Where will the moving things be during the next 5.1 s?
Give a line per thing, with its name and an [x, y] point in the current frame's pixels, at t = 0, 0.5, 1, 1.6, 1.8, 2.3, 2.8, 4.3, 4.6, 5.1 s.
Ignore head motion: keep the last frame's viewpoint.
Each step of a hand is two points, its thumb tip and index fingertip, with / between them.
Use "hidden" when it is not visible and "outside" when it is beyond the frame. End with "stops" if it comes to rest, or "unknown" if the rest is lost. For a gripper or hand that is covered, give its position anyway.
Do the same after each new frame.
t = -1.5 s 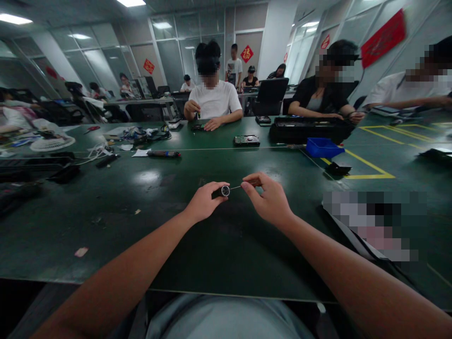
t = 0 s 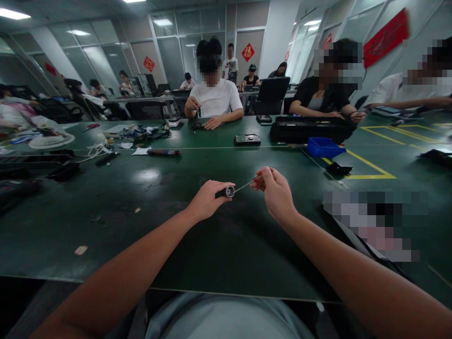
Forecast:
right hand: [262, 165]/[257, 174] [252, 172]/[251, 179] [250, 172]/[251, 180] [248, 181]/[246, 181] [249, 176]/[245, 185] [250, 177]/[246, 176] [260, 168]/[256, 175] [251, 177]/[246, 180] stops

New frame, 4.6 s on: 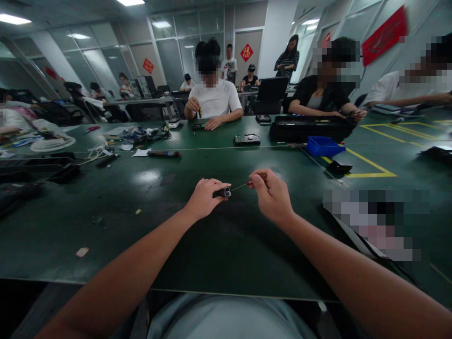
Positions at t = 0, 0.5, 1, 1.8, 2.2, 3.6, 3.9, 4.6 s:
black cylindrical part with silver rim: [222, 193] [222, 192] [213, 182] [221, 203] [188, 175] hidden hidden hidden
small round metal insert: [228, 193] [230, 201] [231, 210] hidden hidden hidden hidden hidden
left hand: [226, 198]/[231, 186] [226, 197]/[230, 184] [219, 181]/[220, 175] [231, 207]/[234, 206] [193, 161]/[195, 167] unknown

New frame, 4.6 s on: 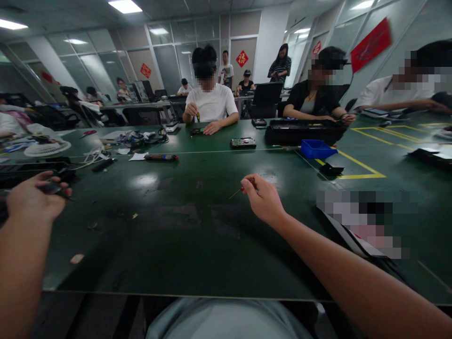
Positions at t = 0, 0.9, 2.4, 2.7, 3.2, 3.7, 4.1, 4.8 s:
black cylindrical part with silver rim: [51, 188] [222, 196] [218, 197] [218, 196] [220, 199] [219, 196] stops
left hand: [65, 181]/[62, 175] [226, 203]/[231, 189] [225, 203]/[228, 190] [225, 201]/[228, 189] [225, 204]/[232, 192] [226, 203]/[227, 188] stops
right hand: [244, 180]/[242, 185] [245, 180]/[244, 185] [242, 189]/[239, 190] [244, 183]/[241, 182] [251, 172]/[247, 182] [250, 175]/[245, 180] [239, 183]/[247, 192] [245, 183]/[238, 185]

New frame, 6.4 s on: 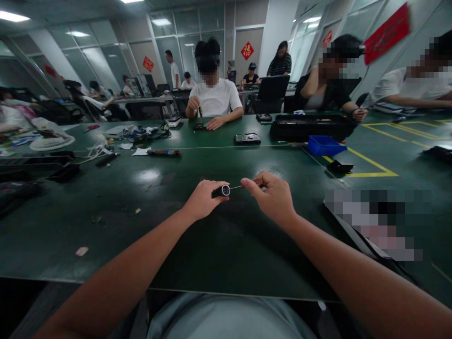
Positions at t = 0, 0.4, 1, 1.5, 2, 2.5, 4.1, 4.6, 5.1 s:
small red-handled screwdriver: [242, 186] [243, 186] [244, 185] [248, 183] [250, 179] [249, 180] stops
black cylindrical part with silver rim: [220, 191] [220, 191] [219, 190] [218, 189] [215, 184] [223, 208] hidden hidden hidden
small round metal insert: [226, 190] [226, 190] [224, 189] [225, 200] [225, 210] hidden hidden hidden hidden
left hand: [228, 198]/[229, 185] [227, 197]/[229, 185] [227, 197]/[229, 185] [224, 194]/[228, 183] [224, 188]/[223, 180] [227, 216]/[229, 209] unknown
right hand: [243, 179]/[253, 190] [245, 182]/[243, 186] [248, 179]/[245, 179] [258, 168]/[253, 176] [259, 169]/[254, 174] [258, 170]/[252, 175] [256, 171]/[251, 177] stops

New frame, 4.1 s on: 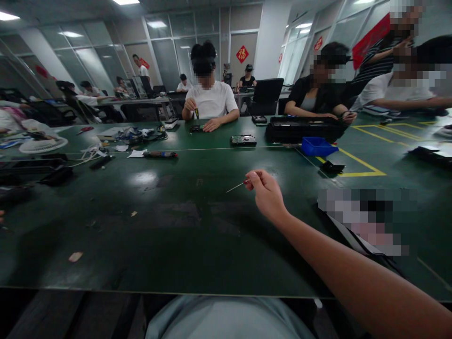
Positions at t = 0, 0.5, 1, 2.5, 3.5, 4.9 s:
black cylindrical part with silver rim: hidden hidden [40, 192] [222, 190] stops
right hand: [251, 172]/[247, 178] [250, 173]/[246, 180] [250, 173]/[245, 179] [249, 173]/[248, 182] [250, 175]/[250, 180] [260, 164]/[255, 173]

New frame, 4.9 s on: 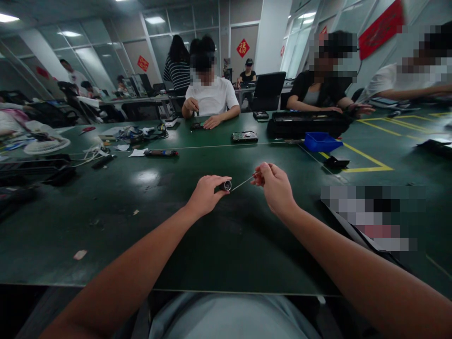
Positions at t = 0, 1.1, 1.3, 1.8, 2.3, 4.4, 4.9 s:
small round metal insert: [228, 186] [231, 190] [231, 189] [240, 202] [240, 202] hidden hidden
right hand: [261, 161]/[257, 170] [258, 167]/[253, 174] [257, 168]/[253, 175] [259, 166]/[254, 174] [258, 167]/[254, 173] [253, 169]/[250, 178] [252, 169]/[250, 179]

